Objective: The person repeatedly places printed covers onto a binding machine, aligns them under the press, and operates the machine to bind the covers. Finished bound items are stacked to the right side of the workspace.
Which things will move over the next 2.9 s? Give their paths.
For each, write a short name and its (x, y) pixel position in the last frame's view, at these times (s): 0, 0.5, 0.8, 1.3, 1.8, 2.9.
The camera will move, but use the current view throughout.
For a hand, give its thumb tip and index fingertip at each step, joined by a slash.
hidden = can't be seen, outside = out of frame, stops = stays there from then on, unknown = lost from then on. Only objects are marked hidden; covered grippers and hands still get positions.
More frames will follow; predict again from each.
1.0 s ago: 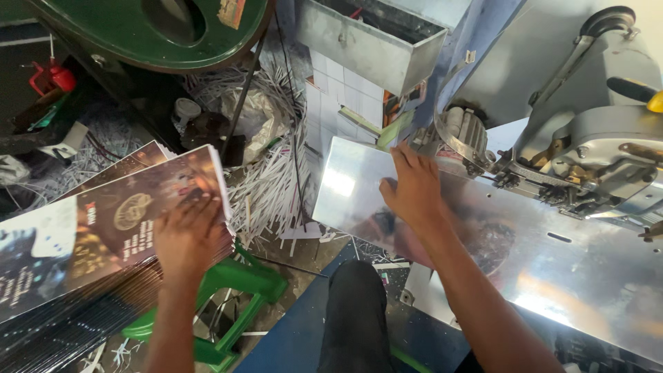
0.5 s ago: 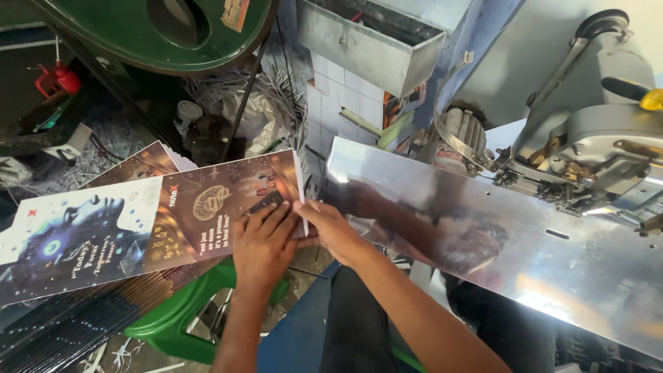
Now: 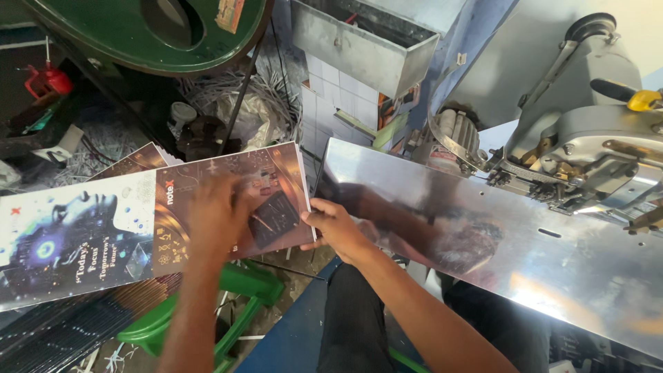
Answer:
bundle of printed notebook covers with pages: (153, 223) (161, 230) (161, 230) (160, 226) (240, 212) (257, 209)
left hand: (249, 196)/(239, 182) (235, 179)/(222, 170) (227, 176)/(210, 168) (225, 166)/(207, 161) (206, 176)/(196, 167) (106, 248)/(104, 250)
right hand: (306, 214)/(300, 207) (306, 220)/(299, 215) (309, 222)/(310, 198) (298, 227)/(289, 228) (386, 221)/(376, 219) (398, 219)/(390, 217)

